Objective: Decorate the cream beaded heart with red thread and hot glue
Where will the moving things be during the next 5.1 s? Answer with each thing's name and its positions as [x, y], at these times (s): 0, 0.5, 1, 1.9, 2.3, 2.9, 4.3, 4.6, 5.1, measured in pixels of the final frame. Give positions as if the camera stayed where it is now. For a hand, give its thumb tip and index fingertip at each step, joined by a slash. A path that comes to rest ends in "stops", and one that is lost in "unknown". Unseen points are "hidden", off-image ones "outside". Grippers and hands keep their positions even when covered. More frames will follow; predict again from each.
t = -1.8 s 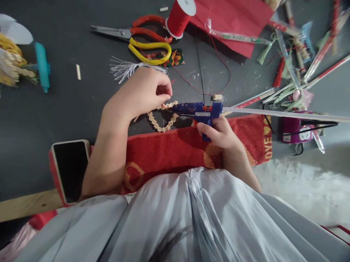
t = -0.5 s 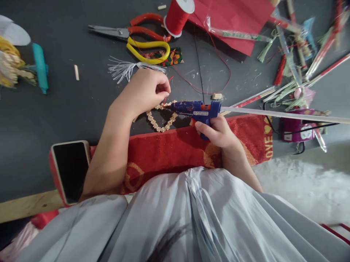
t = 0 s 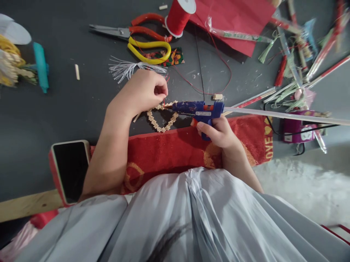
left hand: [164, 97]/[166, 101] [163, 97]/[165, 102] [163, 96]/[165, 101] [163, 97]/[166, 102] [163, 97]/[166, 102] [162, 96]/[165, 101] [162, 95]/[166, 100] [159, 96]/[166, 100] [155, 85]/[160, 86]

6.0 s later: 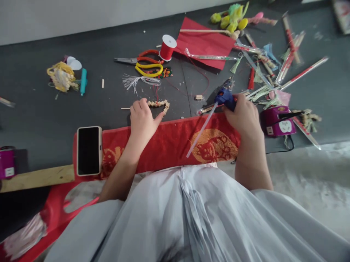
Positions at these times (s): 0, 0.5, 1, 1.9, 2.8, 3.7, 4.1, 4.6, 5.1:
blue hot glue gun: [225, 98] [218, 101] [218, 100] stops
cream beaded heart: [158, 108] [158, 109] [164, 109] [157, 115] [155, 116] [157, 116] [158, 114] [164, 114] [165, 113]
red thread loop: [157, 94] [157, 94] [167, 92] [168, 89] [166, 85] [158, 96] [160, 94] [162, 96] [164, 98]
left hand: [161, 114]/[150, 102] [162, 114]/[150, 99] [169, 121]/[154, 93] [137, 106]/[166, 107] [141, 110]/[165, 112] [144, 111]/[163, 111] [147, 111]/[165, 111] [152, 113]/[158, 112] [150, 115]/[148, 104]
right hand: [224, 109]/[228, 99] [222, 108]/[229, 95] [185, 92]/[175, 90] [170, 79]/[175, 85] [159, 66]/[175, 75] [166, 104]/[173, 110] [166, 107]/[173, 111] [170, 102]/[177, 109] [172, 103]/[178, 110]

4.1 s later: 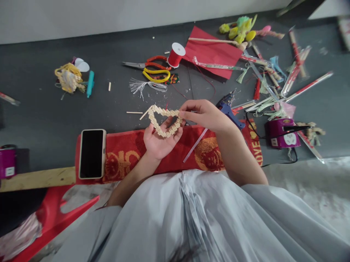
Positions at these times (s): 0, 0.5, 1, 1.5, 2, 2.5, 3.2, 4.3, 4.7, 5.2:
left hand: [154, 118]/[172, 118] [159, 120]/[165, 119] [156, 121]/[154, 109] [156, 121]/[157, 113] stops
right hand: [174, 115]/[180, 119] [177, 110]/[183, 117] [179, 110]/[184, 117] [177, 109]/[179, 116] [181, 113]/[177, 111] [182, 114]/[177, 113] [181, 113]/[176, 113] [181, 112]/[177, 112] [179, 121]/[176, 112] [178, 120]/[176, 112]

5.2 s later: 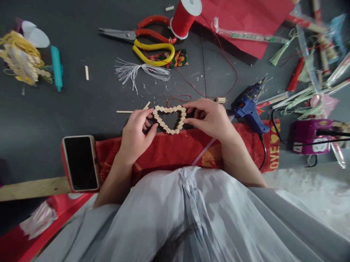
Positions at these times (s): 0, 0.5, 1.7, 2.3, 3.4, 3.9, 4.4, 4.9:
small cream woven bead: [220, 100] [220, 100] [220, 100] [220, 100] [230, 90] [234, 78] [281, 62] [244, 77]
left hand: [152, 124]/[155, 111] [153, 120]/[154, 106] [155, 124]/[163, 121] [165, 129]/[173, 125] [208, 96]/[228, 77] [226, 71]/[224, 75] [194, 75]/[193, 80] [217, 83]/[248, 55]
right hand: [183, 120]/[180, 109] [183, 115]/[179, 102] [199, 125]/[189, 123] [213, 139]/[202, 137] [228, 95]/[221, 88] [238, 80]/[219, 78] [296, 60]/[256, 61] [249, 80]/[229, 72]

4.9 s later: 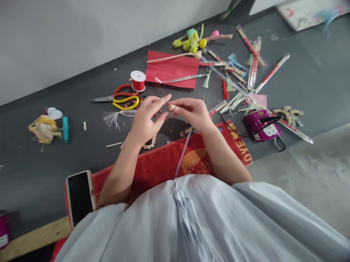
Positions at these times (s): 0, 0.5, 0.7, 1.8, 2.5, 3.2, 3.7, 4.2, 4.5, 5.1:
small cream woven bead: [172, 108] [167, 111] [168, 111] [166, 111] [170, 113] [168, 112] [169, 112] [169, 112] [169, 112] [172, 116]
red tassel: [225, 89] [225, 89] [225, 89] [225, 89] [225, 89] [225, 89] [225, 89] [225, 89] [225, 85] [216, 96]
left hand: [164, 113]/[171, 97] [164, 114]/[166, 110] [166, 113]/[168, 112] [163, 114]/[166, 111] [167, 115]/[170, 113] [178, 113]/[171, 118] [178, 115]/[172, 119] [177, 114]/[171, 118] [177, 114]/[171, 118] [180, 119]/[174, 123]
right hand: [171, 110]/[167, 106] [169, 110]/[162, 111] [167, 112]/[165, 109] [172, 109]/[173, 109] [167, 116]/[168, 113] [169, 117]/[168, 111] [210, 103]/[209, 105] [232, 93]/[231, 90] [230, 94]/[227, 91] [223, 95]/[220, 97]

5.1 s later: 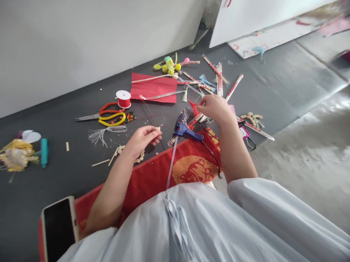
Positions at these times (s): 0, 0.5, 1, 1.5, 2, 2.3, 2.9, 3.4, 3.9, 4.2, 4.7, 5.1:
small cream woven bead: [158, 130] [160, 131] [162, 132] [166, 134] [167, 134] [166, 134] [160, 126] [137, 117] [145, 121] [144, 121] [134, 115] [141, 119]
pale green tassel: hidden hidden [213, 110] [213, 110] [213, 109] [213, 109] [188, 117] [153, 128] [152, 123] [151, 125] [153, 122] [152, 122]
left hand: [165, 131]/[160, 135] [168, 133]/[162, 138] [170, 133]/[163, 138] [174, 135]/[165, 139] [176, 135]/[166, 139] [175, 135]/[165, 139] [167, 127]/[162, 126] [144, 117]/[143, 119] [149, 122]/[148, 124] [149, 122]/[149, 122] [140, 114]/[139, 116] [147, 121]/[143, 122]
right hand: [200, 108]/[198, 109] [205, 115]/[204, 120] [243, 106]/[240, 112] [242, 112]/[241, 113] [219, 109]/[224, 108] [227, 104]/[227, 106] [180, 114]/[183, 115] [155, 133]/[160, 141] [148, 124]/[145, 127] [146, 128]/[147, 128] [150, 125]/[151, 128] [149, 124]/[150, 127]

